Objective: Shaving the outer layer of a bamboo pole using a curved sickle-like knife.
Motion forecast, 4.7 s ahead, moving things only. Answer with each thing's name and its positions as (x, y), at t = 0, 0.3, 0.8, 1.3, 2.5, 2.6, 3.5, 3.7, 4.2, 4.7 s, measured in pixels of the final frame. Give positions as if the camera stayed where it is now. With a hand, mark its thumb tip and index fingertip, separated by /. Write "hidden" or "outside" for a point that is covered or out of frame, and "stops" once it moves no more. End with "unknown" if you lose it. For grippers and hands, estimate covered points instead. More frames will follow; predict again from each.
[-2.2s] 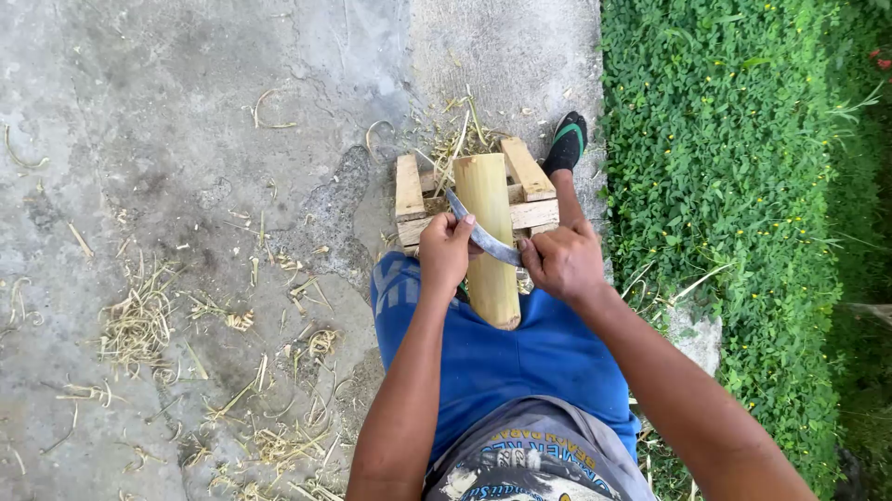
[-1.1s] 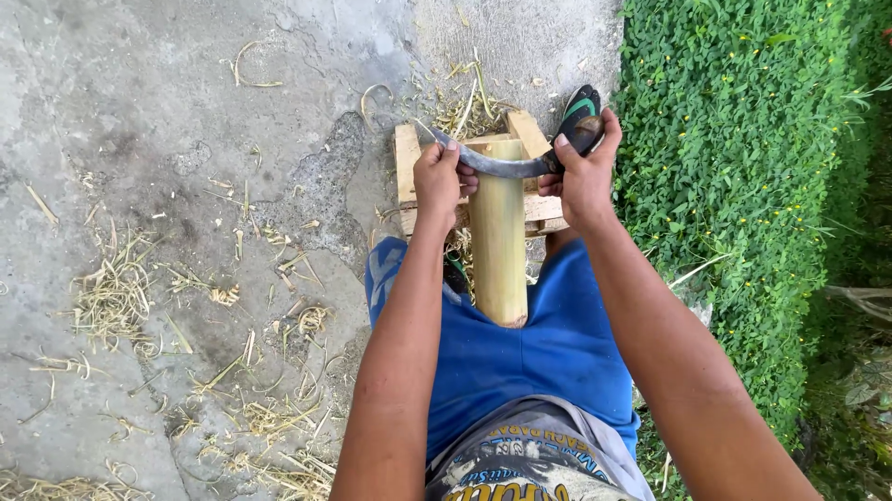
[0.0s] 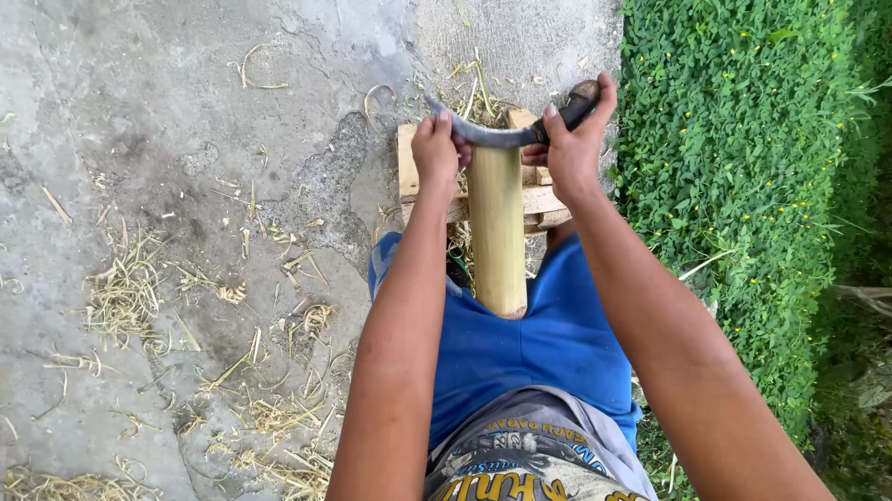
curved knife with dark handle: (513, 138) (512, 156) (515, 143) (516, 170) (517, 183) (520, 188) (515, 131) (513, 150) (502, 222) (494, 163)
left hand: (445, 117)/(456, 130) (448, 134)/(455, 148) (444, 120)/(455, 133) (449, 140)/(457, 157) (452, 163)/(457, 179) (456, 169)/(464, 183) (447, 104)/(455, 119) (441, 143)/(450, 149) (446, 191)/(457, 203) (435, 136)/(445, 147)
right hand: (548, 110)/(600, 79) (552, 125)/(600, 91) (548, 119)/(600, 91) (553, 142)/(592, 115) (558, 160)/(597, 126) (560, 159)/(600, 120) (557, 103)/(596, 75) (549, 126)/(599, 77) (515, 244)/(534, 210) (499, 178)/(531, 154)

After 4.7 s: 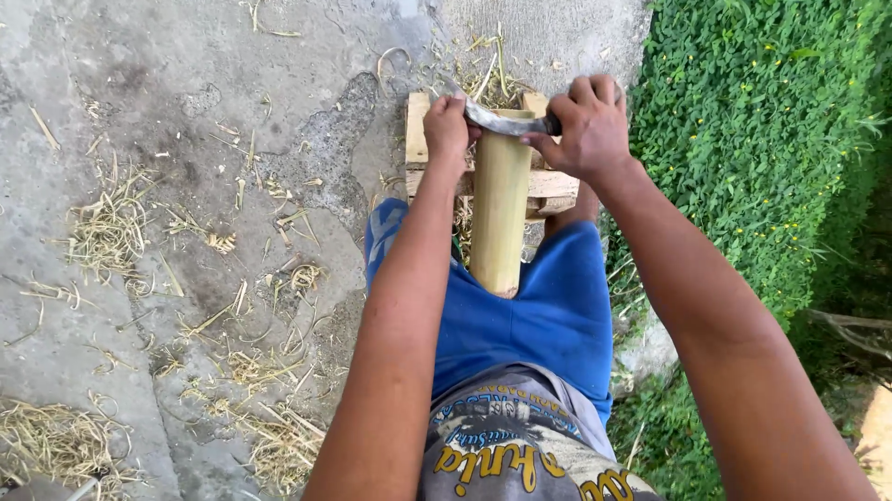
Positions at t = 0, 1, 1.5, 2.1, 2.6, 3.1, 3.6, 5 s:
curved knife with dark handle: (519, 127) (519, 110) (518, 111) (517, 117) (519, 127) (514, 135) (513, 140) (523, 106)
left hand: (461, 94)/(470, 107) (456, 87)/(463, 98) (448, 83)/(458, 98) (453, 77)/(458, 95) (452, 93)/(462, 109) (452, 106)/(459, 117) (451, 113)/(458, 124) (457, 74)/(466, 91)
right hand: (524, 140)/(559, 120) (521, 129)/(551, 105) (516, 129)/(550, 109) (520, 130)/(553, 108) (518, 145)/(551, 118) (521, 143)/(552, 118) (521, 155)/(552, 125) (524, 121)/(560, 93)

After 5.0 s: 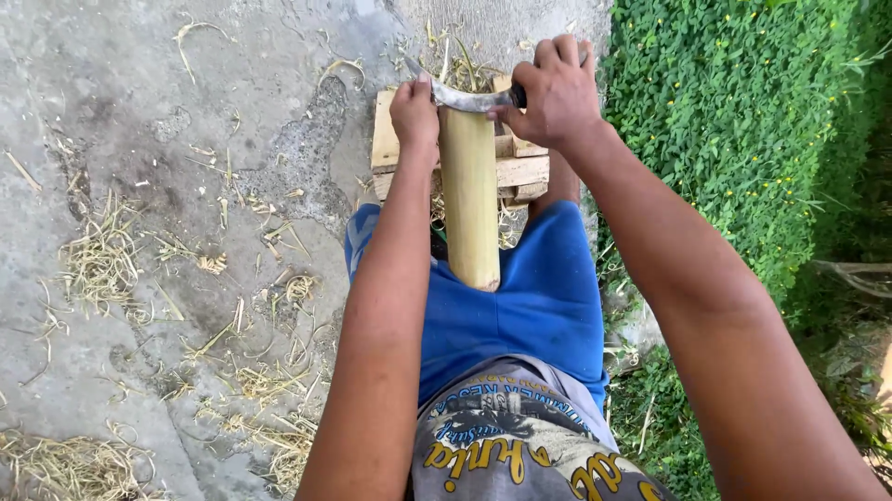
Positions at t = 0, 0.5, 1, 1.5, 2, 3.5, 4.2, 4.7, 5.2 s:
curved knife with dark handle: (491, 102) (495, 106) (489, 123) (487, 98) (489, 149) (486, 129) (497, 162) (488, 89) (490, 138)
left hand: (421, 76)/(433, 92) (428, 73)/(437, 92) (421, 98)/(431, 113) (421, 69)/(430, 82) (431, 127)/(441, 138) (423, 110)/(436, 122) (435, 141)/(444, 150) (422, 67)/(435, 80) (425, 114)/(434, 121)
right hand: (492, 118)/(524, 86) (501, 123)/(530, 96) (494, 138)/(523, 101) (489, 113)/(521, 82) (494, 166)/(526, 131) (488, 141)/(521, 106) (502, 172)/(530, 137) (490, 103)/(520, 72) (492, 155)/(526, 125)

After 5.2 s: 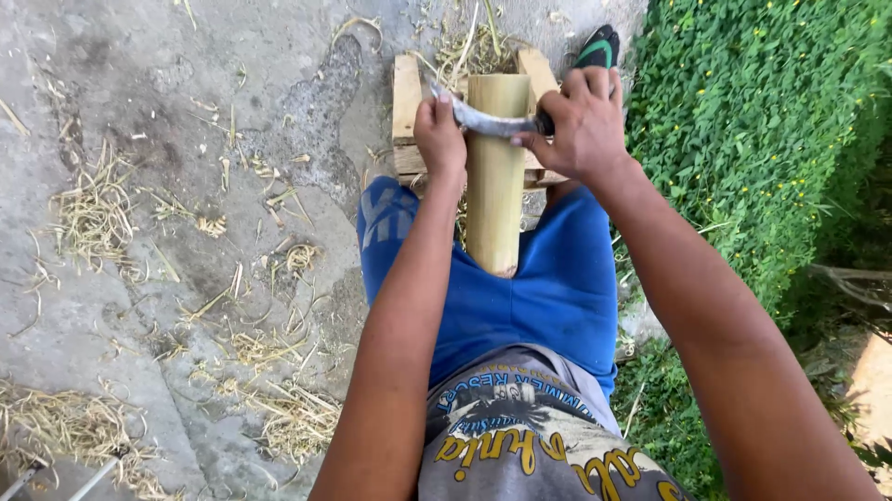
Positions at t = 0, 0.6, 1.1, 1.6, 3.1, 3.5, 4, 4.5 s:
curved knife with dark handle: (510, 127) (510, 128) (504, 112) (499, 86) (525, 79) (518, 120) (510, 222) (618, 177)
left hand: (443, 97)/(452, 105) (450, 105)/(459, 120) (444, 86)/(455, 92) (441, 61)/(453, 71) (459, 56)/(443, 80) (472, 118)/(457, 117) (467, 224)/(451, 225) (449, 200)/(431, 183)
right hand: (513, 146)/(550, 116) (515, 142)/(554, 105) (509, 122)/(549, 82) (500, 99)/(536, 60) (542, 84)/(566, 92) (530, 127)/(548, 134) (520, 230)/(535, 228) (636, 202)/(595, 222)

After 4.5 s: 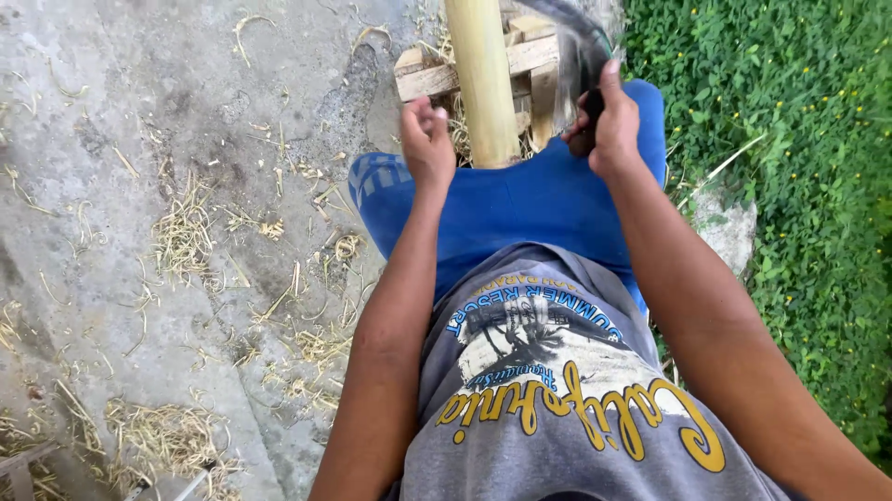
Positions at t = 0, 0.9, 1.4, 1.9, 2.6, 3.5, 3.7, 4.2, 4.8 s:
curved knife with dark handle: (595, 45) (619, 169) (620, 103) (584, 77) (509, 118) (496, 124) (499, 143) (502, 160) (499, 147)
bamboo pole section: (482, 72) (492, 101) (489, 115) (487, 109) (464, 112) stops
left hand: (442, 109)/(424, 97) (514, 152)/(478, 128) (495, 153)/(507, 143) (522, 194)/(478, 171) (468, 115)/(455, 102) (462, 132)/(453, 133) (468, 152)/(459, 142) (467, 157)/(462, 158) (464, 141)/(459, 140)
right hand: (617, 63)/(584, 101) (635, 170)/(599, 196) (638, 115)/(609, 146) (602, 89)/(574, 119) (530, 124)/(539, 144) (511, 128)/(533, 145) (518, 143)/(537, 158) (521, 163)/(535, 179) (521, 150)/(531, 171)

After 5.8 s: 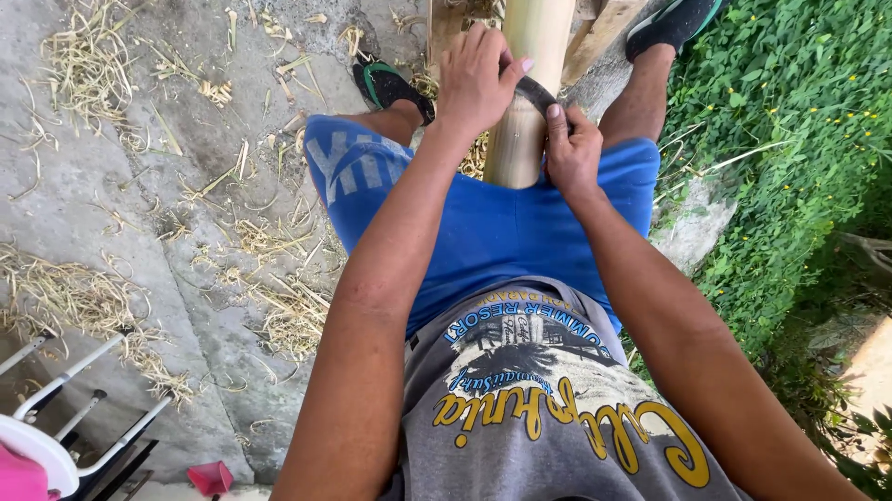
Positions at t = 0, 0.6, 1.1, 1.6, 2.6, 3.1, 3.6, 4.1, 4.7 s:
curved knife with dark handle: (538, 95) (537, 116) (533, 106) (534, 112) (533, 110) (533, 121) (517, 144) (508, 130) (506, 104)
left hand: (529, 63)/(503, 61) (533, 84)/(514, 81) (520, 76)/(502, 63) (516, 78)/(500, 63) (510, 82)/(496, 71) (511, 94)/(499, 77) (479, 116)/(474, 127) (461, 99)/(473, 115) (460, 89)/(473, 106)
right hand: (553, 106)/(551, 133) (550, 129)/(552, 149) (546, 115)/(552, 132) (547, 121)/(557, 138) (543, 118)/(558, 136) (546, 131)/(559, 144) (550, 157)/(546, 139) (548, 127)/(541, 121) (541, 111)/(534, 95)

